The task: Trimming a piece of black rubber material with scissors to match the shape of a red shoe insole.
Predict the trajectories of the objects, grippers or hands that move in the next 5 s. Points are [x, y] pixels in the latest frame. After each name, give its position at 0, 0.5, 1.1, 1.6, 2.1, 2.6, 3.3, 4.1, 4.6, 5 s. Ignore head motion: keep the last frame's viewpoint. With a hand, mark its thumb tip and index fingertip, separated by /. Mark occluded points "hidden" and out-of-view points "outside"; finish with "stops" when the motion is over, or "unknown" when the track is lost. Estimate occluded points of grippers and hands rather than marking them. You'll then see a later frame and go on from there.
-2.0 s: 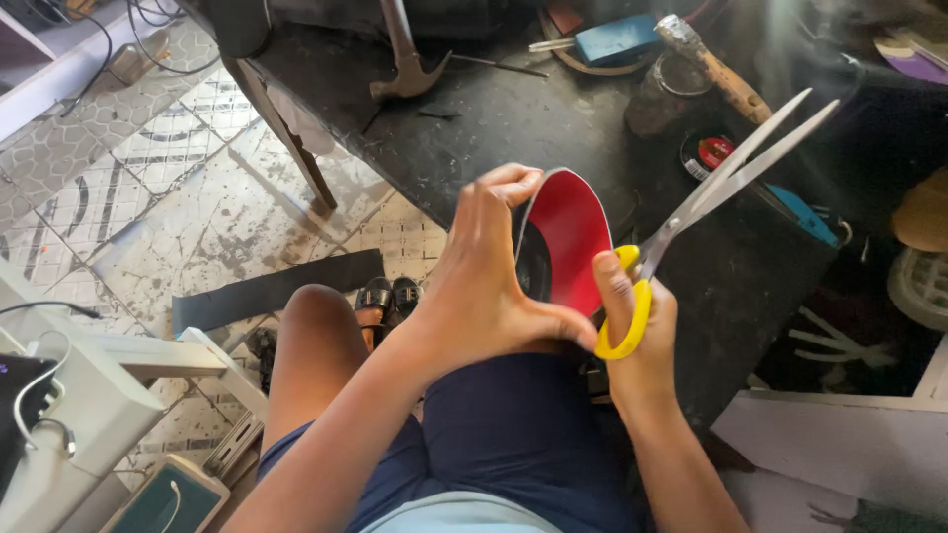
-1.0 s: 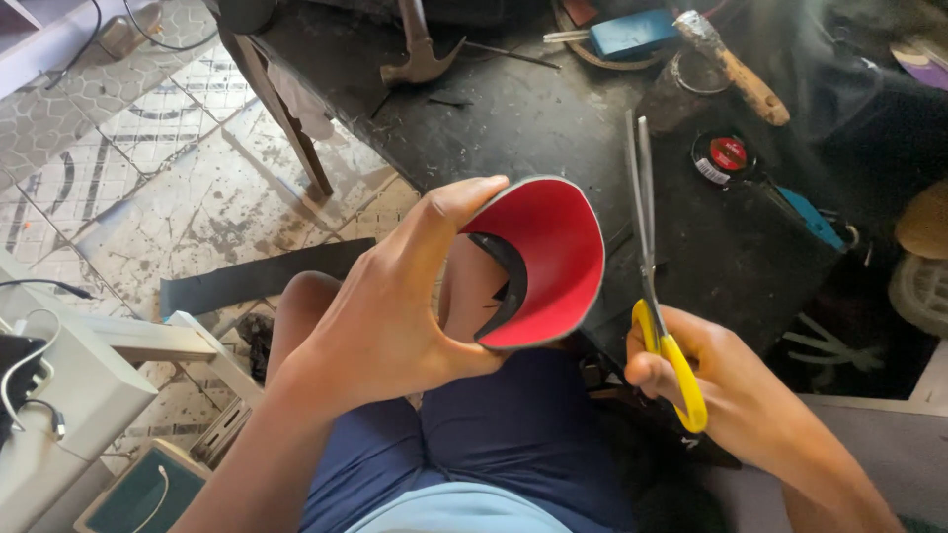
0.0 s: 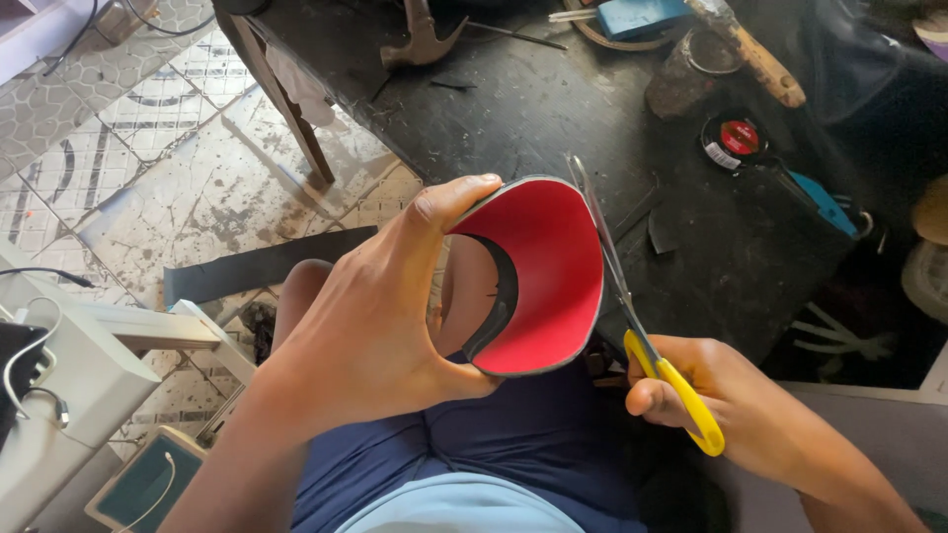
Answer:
yellow-handled scissors: [627, 299] [624, 302] [626, 301] [632, 295] [696, 230] [626, 140] [578, 202] [639, 157] [743, 131] [663, 131]
red insole with black rubber backing: [555, 274] [552, 275] [554, 277] [558, 288] [550, 286] [521, 255] [461, 209] [448, 169] [529, 265] [504, 302]
left hand: [487, 384]/[484, 180] [499, 380]/[486, 182] [500, 386]/[480, 182] [495, 392]/[466, 202] [491, 387]/[468, 197] [451, 238]/[355, 74] [365, 119]/[401, 127] [388, 143]/[429, 168] [508, 204]/[492, 252] [458, 223]/[459, 237]
right hand: [624, 387]/[651, 405] [631, 375]/[659, 406] [616, 389]/[624, 399] [610, 380]/[664, 368] [688, 335]/[663, 336] [560, 233]/[568, 217] [524, 308]/[521, 278] [567, 248]/[546, 241] [624, 169]/[619, 159] [612, 212]/[610, 198]

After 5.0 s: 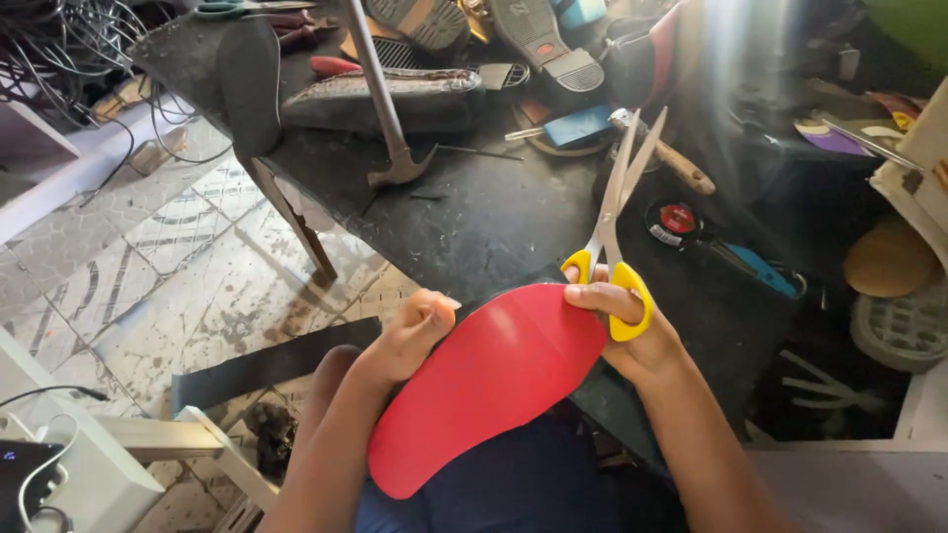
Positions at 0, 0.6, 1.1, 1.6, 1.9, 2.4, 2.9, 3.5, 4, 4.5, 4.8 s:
yellow-handled scissors: [607, 219] [713, 239] [669, 295] [572, 373] [584, 358] [602, 349] [602, 352] [600, 356] [598, 361] [601, 374] [599, 377]
red insole with black rubber backing: [489, 378] [500, 257] [441, 259] [444, 271] [463, 282] [476, 291] [465, 292] [470, 294] [456, 289] [451, 282] [447, 279]
left hand: [443, 307]/[446, 318] [449, 300]/[532, 260] [504, 273]/[505, 251] [531, 282]/[512, 266] [523, 305]/[526, 300] [551, 311]/[556, 307] [549, 312]/[556, 310] [547, 314]/[557, 305] [542, 316]/[551, 304] stops
right hand: [575, 289]/[572, 277] [615, 265]/[624, 256] [656, 387]/[587, 368] [608, 465]/[518, 480] [617, 439]/[524, 455] [631, 432]/[543, 454] [635, 436]/[552, 459] [630, 433]/[559, 468] [605, 439]/[572, 472] [596, 454]/[578, 476] [590, 458]/[578, 482]

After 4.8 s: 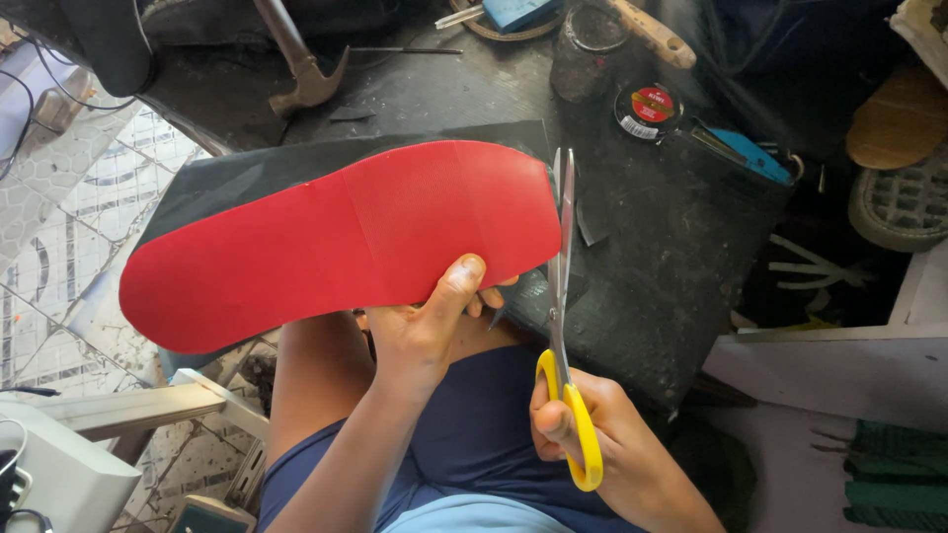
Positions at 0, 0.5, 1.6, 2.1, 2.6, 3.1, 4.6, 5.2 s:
red insole with black rubber backing: [348, 237] [351, 237] [369, 209] [363, 210] [359, 210] [355, 210] [351, 215] [368, 212]
left hand: [468, 261]/[480, 250] [474, 262]/[479, 256] [467, 255]/[469, 227] [474, 259]/[478, 233] [467, 258]/[470, 226] [468, 259]/[471, 226] [469, 264]/[474, 240] [472, 266]/[465, 239]
right hand: [548, 407]/[548, 426] [540, 395]/[541, 426] [596, 425]/[538, 437] [579, 417]/[542, 442] [539, 420]/[543, 437] [541, 438]/[538, 430] [533, 396]/[546, 433] [531, 422]/[524, 439]

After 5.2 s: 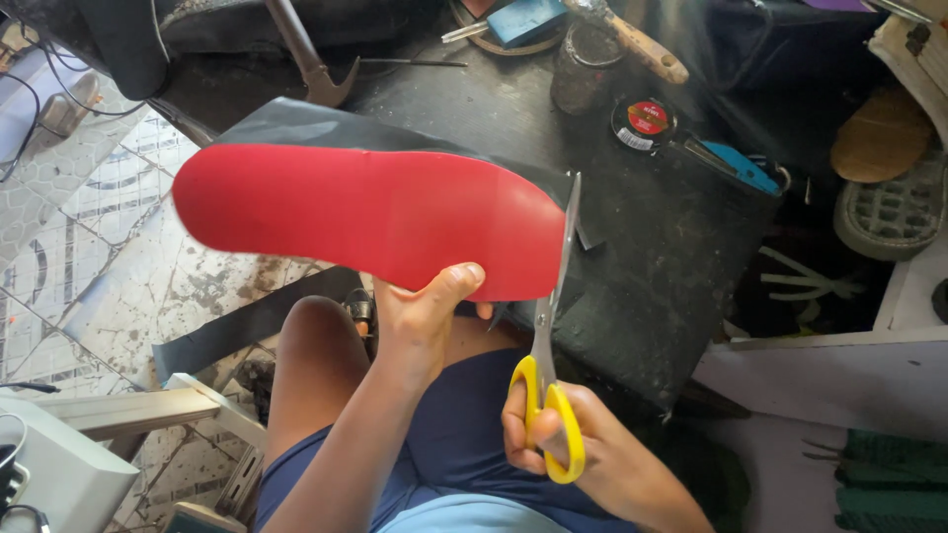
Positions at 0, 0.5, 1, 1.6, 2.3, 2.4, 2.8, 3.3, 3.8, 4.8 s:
yellow-handled scissors: [544, 320] [558, 320] [663, 296] [550, 347] [560, 321] [561, 319] [561, 317] [561, 323] [561, 326] [566, 334]
red insole with black rubber backing: [376, 212] [408, 153] [376, 118] [425, 113] [442, 126] [444, 127] [441, 128] [445, 132] [448, 132] [459, 133]
left hand: [475, 266]/[468, 240] [457, 215]/[405, 162] [434, 209]/[376, 143] [461, 193]/[385, 118] [480, 214]/[407, 128] [481, 213]/[413, 126] [481, 219]/[405, 130] [483, 220]/[417, 131] [482, 222]/[412, 132] [485, 231]/[422, 134]
right hand: [530, 417]/[522, 437] [580, 388]/[519, 426] [701, 404]/[561, 351] [591, 447]/[522, 452] [586, 402]/[531, 437] [593, 409]/[532, 434] [599, 410]/[538, 436] [549, 413]/[541, 441] [549, 404]/[549, 441] [550, 432]/[554, 443]

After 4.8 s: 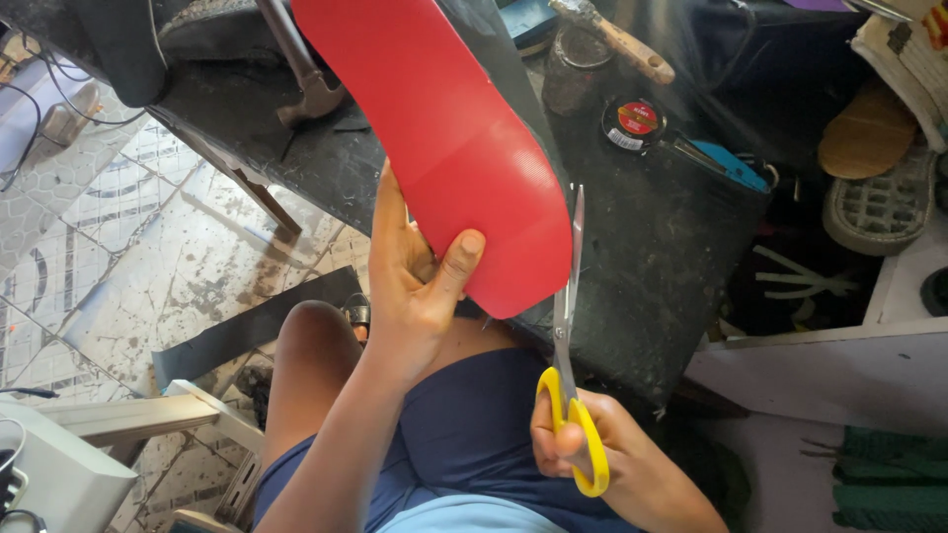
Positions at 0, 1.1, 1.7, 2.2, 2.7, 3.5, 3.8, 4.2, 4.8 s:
red insole with black rubber backing: [452, 136] [492, 152] [490, 153] [494, 154] [477, 156] [491, 173] stops
left hand: [479, 232]/[416, 137] [499, 256]/[444, 151] [496, 256]/[448, 148] [498, 259]/[446, 148] [493, 242]/[464, 184] [499, 248]/[478, 203] stops
right hand: [546, 432]/[550, 444] [569, 414]/[554, 443] [568, 415]/[565, 443] [565, 413]/[568, 440] [554, 414]/[560, 437] [608, 432]/[545, 447] [589, 423]/[546, 450] [564, 421]/[547, 449] [557, 418]/[557, 451]

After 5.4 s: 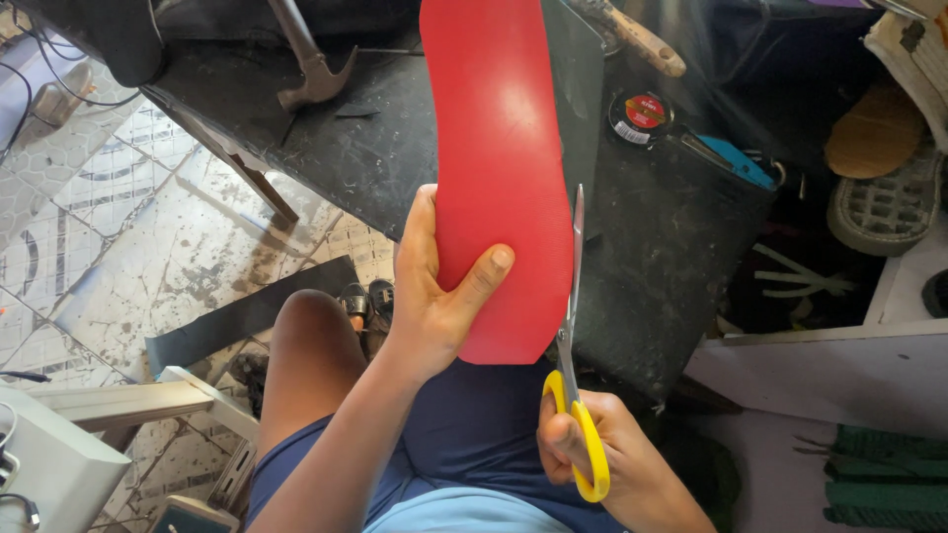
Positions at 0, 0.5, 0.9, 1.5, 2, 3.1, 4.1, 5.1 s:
red insole with black rubber backing: [502, 172] [486, 185] [509, 207] [511, 209] [510, 209] [485, 226] [502, 271] [499, 274]
left hand: [510, 249]/[486, 197] [482, 213]/[477, 165] [500, 232]/[502, 187] [510, 243]/[512, 191] [509, 241]/[507, 190] [474, 205]/[497, 187] [505, 241]/[512, 201] [500, 244]/[508, 205]
right hand: [560, 417]/[558, 440] [539, 440]/[557, 460] [604, 423]/[549, 449] [577, 424]/[562, 451] [564, 416]/[559, 447] [542, 440]/[561, 458] [574, 418]/[574, 452] [539, 426]/[557, 444]

